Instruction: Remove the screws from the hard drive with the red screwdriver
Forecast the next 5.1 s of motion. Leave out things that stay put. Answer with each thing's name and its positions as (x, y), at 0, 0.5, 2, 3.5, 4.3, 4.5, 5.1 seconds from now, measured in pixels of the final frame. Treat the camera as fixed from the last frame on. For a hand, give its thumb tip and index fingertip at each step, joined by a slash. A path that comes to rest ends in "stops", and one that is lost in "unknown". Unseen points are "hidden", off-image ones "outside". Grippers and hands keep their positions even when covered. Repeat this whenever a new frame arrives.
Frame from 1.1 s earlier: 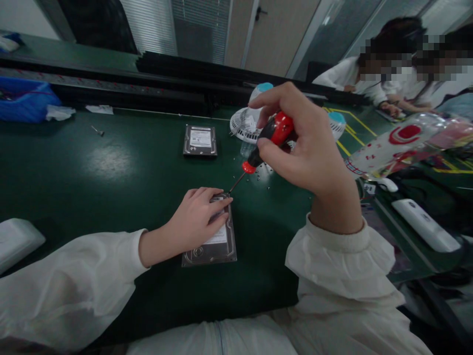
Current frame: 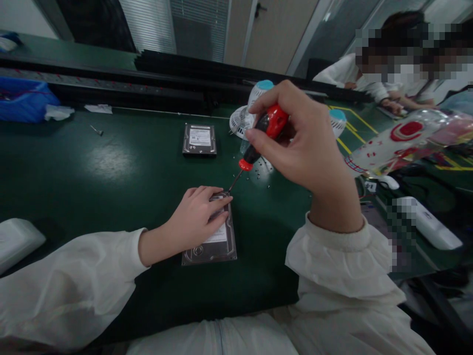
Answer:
right hand: (252, 134)/(252, 121) (261, 143)/(249, 127) (261, 135)/(257, 122) (252, 134)/(260, 121) (255, 135)/(257, 122) (253, 138)/(256, 119) (258, 144)/(257, 125)

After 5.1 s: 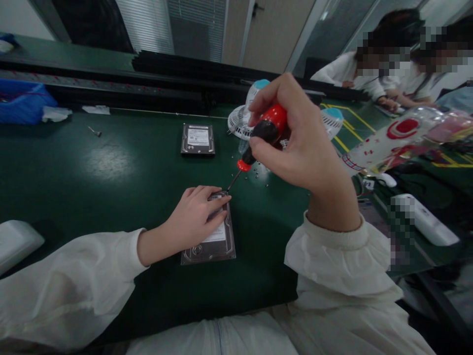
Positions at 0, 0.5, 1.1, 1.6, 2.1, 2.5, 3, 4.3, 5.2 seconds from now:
right hand: (255, 142)/(253, 124) (252, 142)/(250, 121) (253, 139)/(241, 125) (252, 131)/(239, 118) (256, 137)/(246, 112) (259, 138)/(242, 118) (250, 132)/(238, 119) (245, 133)/(233, 125) (249, 134)/(235, 113)

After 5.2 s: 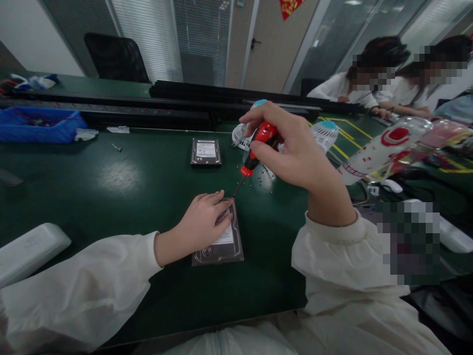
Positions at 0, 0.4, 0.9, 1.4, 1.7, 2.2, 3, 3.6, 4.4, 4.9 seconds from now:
right hand: (252, 144)/(241, 128) (250, 143)/(241, 128) (249, 141)/(243, 128) (249, 143)/(248, 124) (243, 138)/(243, 121) (248, 134)/(246, 129) (246, 135)/(245, 128) (247, 136)/(255, 137) (265, 135)/(257, 126) (252, 134)/(260, 132)

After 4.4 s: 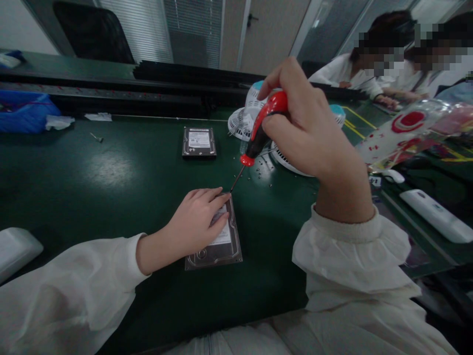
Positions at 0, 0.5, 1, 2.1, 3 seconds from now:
right hand: (267, 118)/(258, 106) (251, 116)/(261, 113) (261, 112)/(259, 118) (257, 115)/(255, 113) (249, 112)/(259, 118)

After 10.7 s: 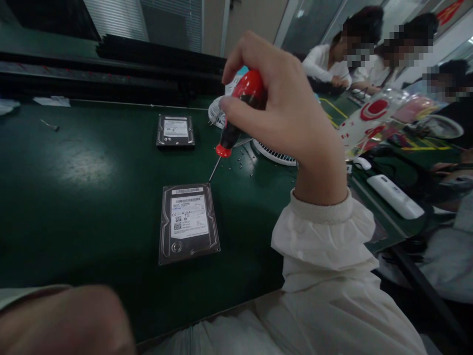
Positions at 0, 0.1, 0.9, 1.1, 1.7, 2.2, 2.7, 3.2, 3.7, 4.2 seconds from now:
right hand: (229, 106)/(224, 92) (233, 109)/(223, 91) (223, 95)/(222, 94) (229, 106)/(220, 93) (227, 89)/(224, 94) (225, 102)/(212, 82) (225, 102)/(217, 85) (227, 113)/(215, 82) (223, 106)/(216, 98) (222, 110)/(207, 76)

